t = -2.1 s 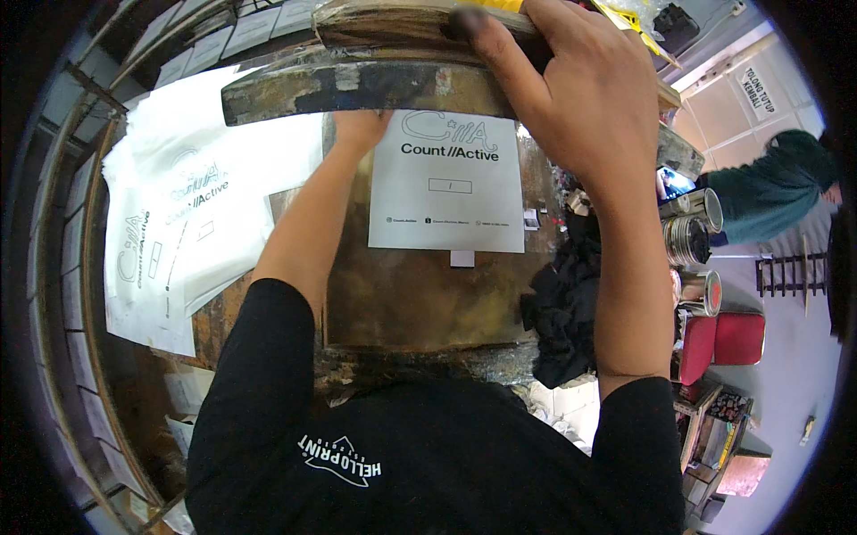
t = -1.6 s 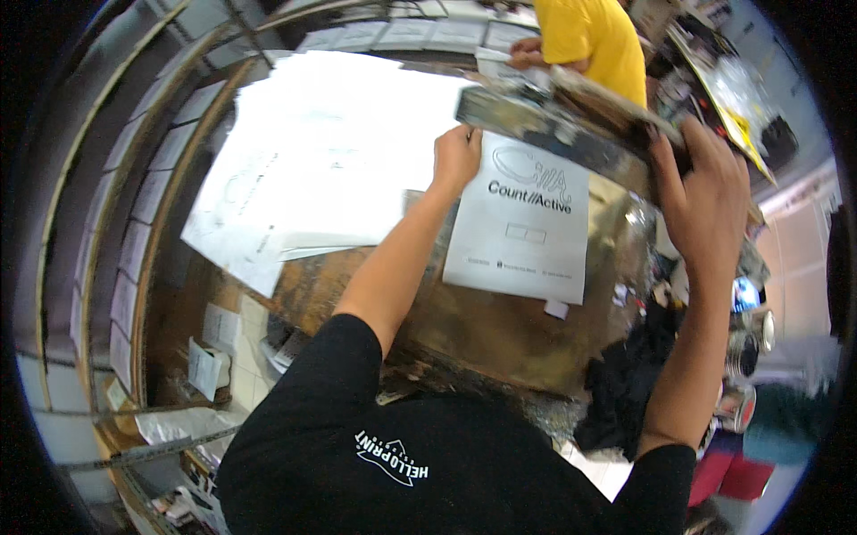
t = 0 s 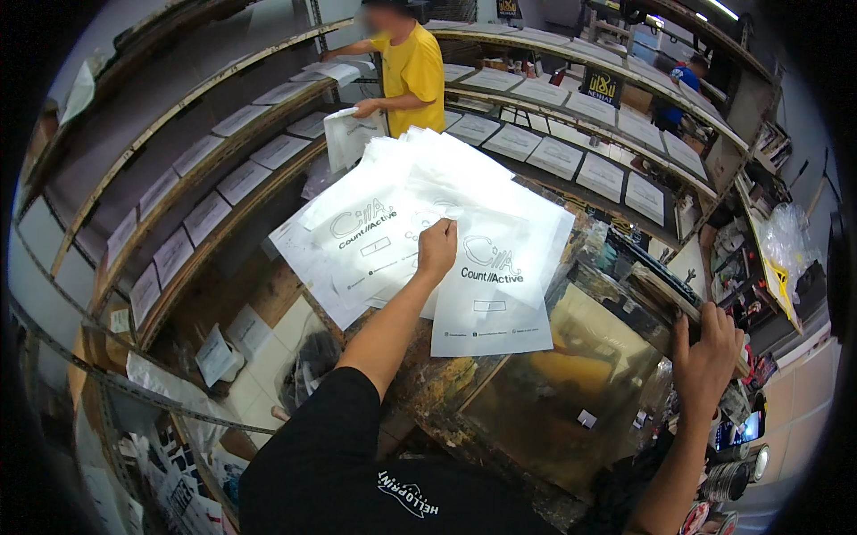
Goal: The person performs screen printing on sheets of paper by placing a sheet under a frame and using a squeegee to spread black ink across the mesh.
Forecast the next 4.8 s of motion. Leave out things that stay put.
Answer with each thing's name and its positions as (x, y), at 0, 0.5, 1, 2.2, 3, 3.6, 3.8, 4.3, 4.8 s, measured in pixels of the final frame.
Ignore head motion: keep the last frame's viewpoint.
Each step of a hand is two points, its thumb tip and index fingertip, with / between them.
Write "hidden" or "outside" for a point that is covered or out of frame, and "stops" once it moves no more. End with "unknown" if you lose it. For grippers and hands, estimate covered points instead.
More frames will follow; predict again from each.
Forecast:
screen printing frame: (649, 288) (646, 286) (650, 288) (645, 303) (648, 298) (642, 295) (648, 303) (650, 278) (648, 269)
white Count//Active sheet: (493, 284) (492, 286) (492, 294) (430, 175) (411, 167) stops
white Count//Active sheet: (423, 217) (423, 217) (423, 217) (423, 217) (449, 250) (553, 322) (592, 342) (612, 356) (620, 358)
left hand: (454, 222)/(452, 229) (455, 229)/(453, 234) (454, 233)/(453, 238) (372, 156)/(369, 147) (473, 293)/(475, 270) (576, 347)/(578, 330) (603, 383)/(615, 359) (625, 407)/(640, 383) (582, 400)/(594, 379)
right hand: (684, 316)/(705, 318) (687, 318)/(706, 318) (683, 317)/(702, 318) (694, 325)/(714, 328) (691, 325)/(712, 314) (676, 309)/(699, 310) (680, 302)/(701, 311) (698, 273)/(711, 306) (695, 278)/(707, 307)

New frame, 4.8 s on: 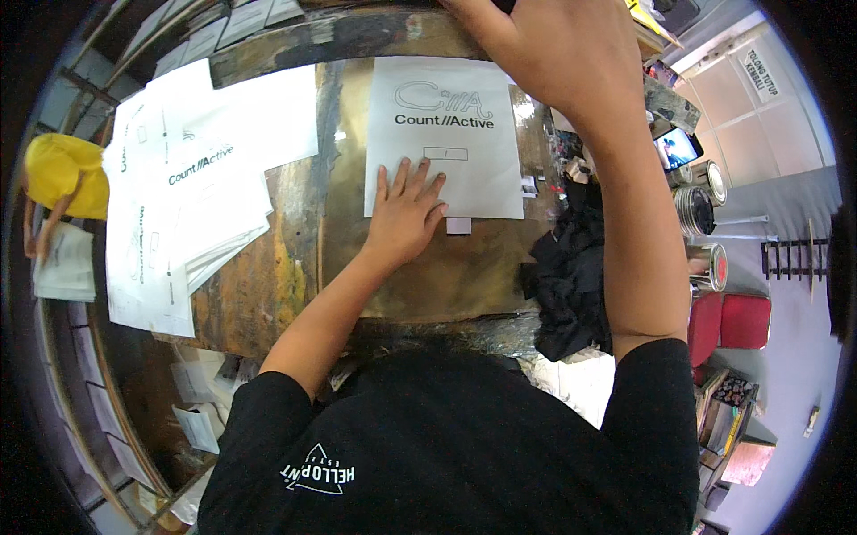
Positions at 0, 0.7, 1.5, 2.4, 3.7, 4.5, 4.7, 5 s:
wooden squeegee: hidden (449, 156) (446, 187) (451, 154) (468, 4) (469, 24) stops
screen printing frame: (395, 20) (437, 118) (431, 133) (410, 101) (417, 37) (413, 44) stops
white Count//Active sheet: (443, 138) hidden hidden (402, 222) (398, 130) (348, 168) stops
left hand: (442, 205)/(440, 174) (364, 233)/(313, 179) (368, 266)/(318, 210) (354, 206)/(292, 158) (318, 83)/(317, 91) (267, 171)/(272, 176) stops
right hand: outside/(510, 6) (464, 175)/(467, 142) (468, 194)/(459, 178) (465, 174)/(490, 142) (519, 8)/outside (504, 31)/(537, 15) (507, 35)/(539, 22) (508, 41)/(534, 19)

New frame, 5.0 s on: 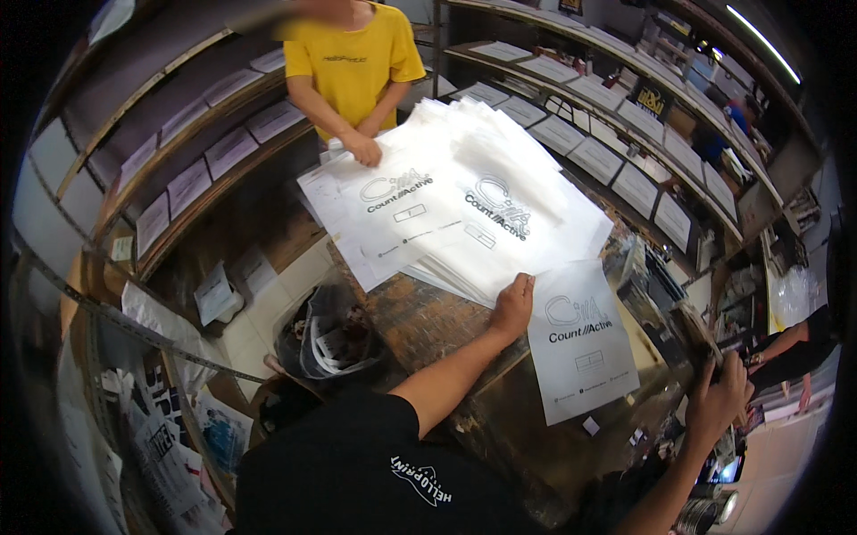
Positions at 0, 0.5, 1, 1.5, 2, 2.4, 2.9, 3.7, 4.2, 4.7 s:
wooden squeegee: (704, 337) (703, 337) (702, 339) (706, 349) (702, 339) (704, 339) (712, 331) (722, 325) (697, 347) (629, 391)
screen printing frame: (669, 310) (671, 318) (666, 316) (673, 335) (676, 322) (673, 321) (676, 325) (684, 317) (673, 339) (634, 361)
white Count//Active sheet: (581, 340) (567, 315) (458, 243) (393, 211) stops
white Count//Active sheet: (491, 222) (491, 222) (491, 222) (491, 222) (491, 227) (499, 232) (599, 343) (635, 375) (644, 391) (644, 391)
left hand: (530, 279)/(525, 284) (509, 246)/(505, 256) (376, 186)/(374, 199) (337, 166)/(322, 160) (506, 278)/(509, 259) (501, 248)/(498, 249) (598, 391)/(612, 375) (584, 399)/(597, 385) (610, 329)/(600, 281) (523, 395)/(535, 335)
right hand: (714, 358)/(729, 353) (710, 358)/(726, 354) (714, 362)/(733, 353) (708, 362)/(729, 354) (706, 347)/(720, 358) (707, 340)/(721, 351) (715, 330)/(725, 348) (730, 317)/(731, 347) (689, 350)/(706, 358) (623, 414)/(639, 396)

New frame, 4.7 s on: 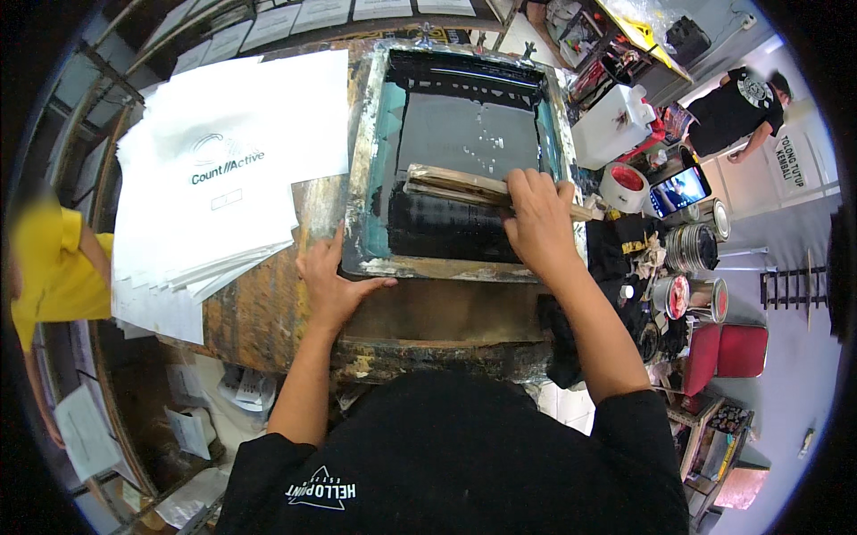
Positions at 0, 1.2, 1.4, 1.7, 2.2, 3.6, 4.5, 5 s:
wooden squeegee: (493, 191) (474, 230) (474, 206) (478, 186) (508, 162) (535, 84) (523, 71) (530, 85)
screen printing frame: (469, 158) (460, 158) (460, 158) (460, 158) (487, 138) (465, 96) (468, 87) (481, 102)
white Count//Active sheet: (488, 201) (488, 201) (488, 201) (488, 201) (488, 201) (166, 241) (151, 264) (151, 264)
white Count//Active sheet: (228, 181) (228, 181) (228, 181) (228, 181) (228, 181) (228, 181) (239, 184) (282, 179)
left hand: (391, 285)/(344, 225) (391, 291)/(346, 228) (390, 293)/(345, 230) (390, 287)/(344, 224) (354, 214)/(309, 150) (123, 261)/(126, 262) (256, 167)/(264, 167) (330, 196)/(329, 175)
right hand: (511, 218)/(509, 189) (495, 247)/(490, 224) (499, 211)/(488, 201) (500, 195)/(493, 184) (509, 181)/(548, 164) (570, 91)/(590, 64) (551, 75)/(578, 59) (539, 83)/(576, 75)

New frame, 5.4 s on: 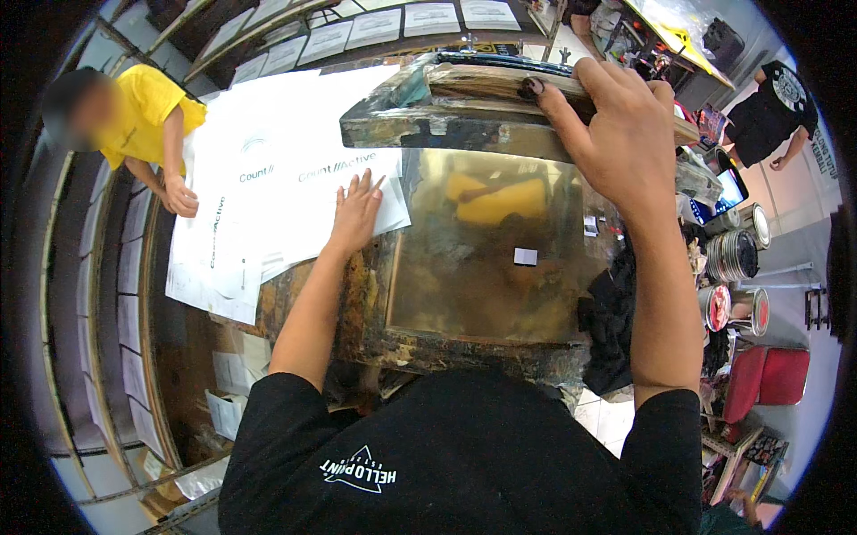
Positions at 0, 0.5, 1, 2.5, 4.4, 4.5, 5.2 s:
wooden squeegee: (542, 91) (544, 77) (548, 66) (525, 230) (538, 165) (537, 177) (516, 201)
screen printing frame: (509, 110) (517, 103) (525, 96) (511, 171) (517, 148) (516, 153) (507, 170)
white Count//Active sheet: (339, 179) (481, 168) (520, 186) hidden (498, 224) (498, 224) hidden
white Count//Active sheet: (394, 214) (362, 168) stops
left hand: (380, 191)/(378, 173) (529, 215)/(530, 182) (568, 247)/(572, 208) (438, 281)/(401, 226) (407, 217)/(389, 157) (420, 232)/(389, 175) (439, 282)/(404, 227)
right hand: (543, 93)/(587, 91) (546, 76)/(588, 75) (547, 47)/(594, 78) (539, 251)/(537, 223) (535, 181)/(569, 159) (537, 202)/(563, 176) (533, 206)/(528, 196)

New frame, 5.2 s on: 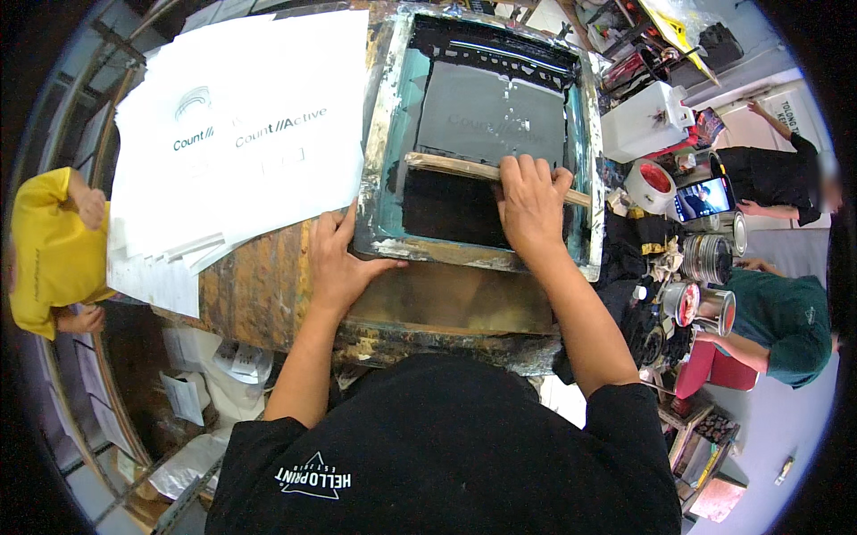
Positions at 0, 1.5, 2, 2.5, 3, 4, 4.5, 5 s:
wooden squeegee: (493, 175) (604, 45) (596, 43) (580, 36) (583, 14) (579, 45) (499, 202) (494, 178)
screen printing frame: (485, 139) (571, 89) (543, 61) (522, 42) (506, 44) (513, 69) (492, 140) (488, 141)
white Count//Active sheet: hidden (490, 176) (380, 167) (132, 282) (132, 282) (132, 282) hidden hidden
white Count//Active sheet: (284, 142) (284, 142) (284, 142) (284, 142) (403, 139) (553, 180) hidden hidden
left hand: (400, 264)/(359, 201) (421, 65)/(420, 54) (254, 114)/(256, 117) (140, 246)/(126, 253) (456, 183)/(460, 154) (385, 164)/(342, 116) (397, 259)/(355, 195) (396, 268)/(353, 200)
right hand: (511, 183)/(507, 172) (563, 36)/(617, 47) (559, 30)/(608, 45) (595, 42)/(634, 50) (582, 18)/(624, 31) (572, 44)/(615, 50) (511, 222)/(516, 190) (509, 195)/(508, 175)

